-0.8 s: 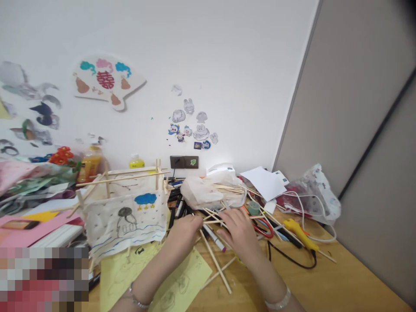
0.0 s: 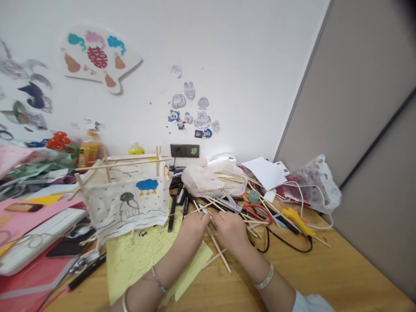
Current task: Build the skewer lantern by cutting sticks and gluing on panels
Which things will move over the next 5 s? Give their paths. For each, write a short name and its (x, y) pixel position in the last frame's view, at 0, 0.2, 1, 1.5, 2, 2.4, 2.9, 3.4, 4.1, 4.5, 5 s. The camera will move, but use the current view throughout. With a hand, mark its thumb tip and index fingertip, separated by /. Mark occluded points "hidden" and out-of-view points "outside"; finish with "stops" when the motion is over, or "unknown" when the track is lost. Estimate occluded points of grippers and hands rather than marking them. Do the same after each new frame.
long wooden stick: (211, 216) (211, 217) (199, 223) (195, 238) (171, 247) stops
short wooden stick piece: hidden hidden hidden (198, 215) (163, 188) (163, 187) (161, 186) (192, 217) (196, 222) (193, 225) (193, 225)
left hand: (204, 220)/(207, 226) (202, 222)/(208, 227) (200, 207)/(201, 215) (195, 211)/(193, 212) (153, 180)/(151, 180) (155, 181)/(155, 182) (152, 181)/(154, 180) (192, 208)/(187, 212) (200, 217)/(194, 219) (145, 209)/(147, 208) (100, 205)/(96, 207)
right hand: (216, 218)/(215, 223) (216, 219)/(215, 225) (218, 221)/(212, 221) (199, 222)/(199, 229) (170, 194)/(166, 201) (166, 193)/(166, 201) (164, 195)/(166, 205) (195, 222)/(199, 227) (201, 227)/(202, 232) (201, 240)/(198, 245) (195, 247)/(194, 248)

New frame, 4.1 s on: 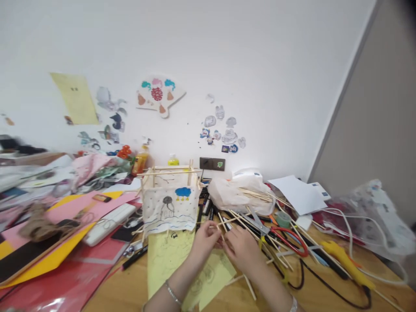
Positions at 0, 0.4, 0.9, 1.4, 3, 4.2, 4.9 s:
skewer lantern with drawn panels: (169, 201) (169, 201) (170, 202) (176, 203) (145, 153) hidden (171, 200)
left hand: (226, 229)/(220, 230) (182, 212)/(183, 211) (151, 203)/(147, 204) (155, 205)/(152, 206) (119, 165)/(137, 159) unknown
right hand: (226, 240)/(227, 245) (226, 254)/(223, 258) (219, 259)/(218, 260) (219, 257)/(219, 258) (218, 254)/(217, 254) (217, 256)/(215, 255) (220, 257)/(216, 258)

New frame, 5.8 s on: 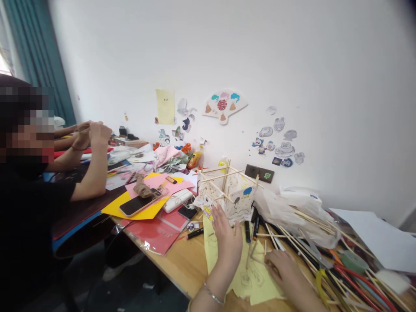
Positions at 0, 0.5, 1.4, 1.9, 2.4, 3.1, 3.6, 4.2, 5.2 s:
left hand: (234, 222)/(218, 206) (247, 216)/(234, 196) (246, 217)/(236, 198) (238, 214)/(229, 201) (211, 205)/(205, 194) (198, 193)/(200, 193) (197, 191)/(199, 193) (198, 192)/(197, 198) (197, 189)/(197, 190)

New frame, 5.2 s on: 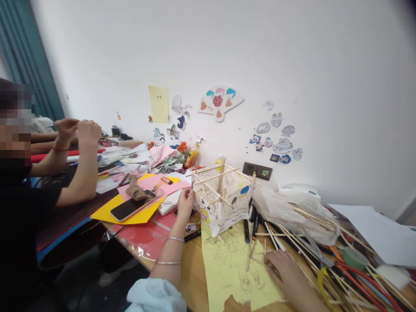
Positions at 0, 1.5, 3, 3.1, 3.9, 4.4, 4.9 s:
right hand: (268, 265)/(265, 268) (269, 264)/(266, 268) (269, 263)/(264, 266) (269, 263)/(265, 266) (269, 264)/(265, 267) (270, 264)/(265, 267) (228, 212)/(235, 193)

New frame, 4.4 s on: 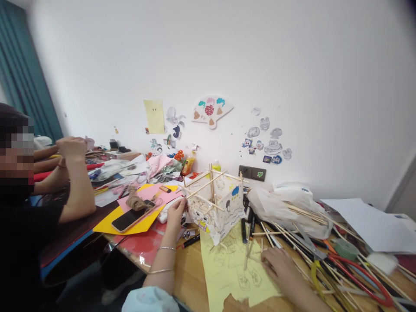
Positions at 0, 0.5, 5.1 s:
yellow-handled scissors: (316, 265) (316, 265) (331, 246)
skewer lantern with drawn panels: (215, 205) (216, 205) (215, 195)
left hand: (186, 199)/(187, 199) (189, 200)/(190, 198) (185, 163)/(184, 170)
right hand: (266, 262)/(263, 265) (221, 214)/(227, 196) (330, 253)/(332, 238)

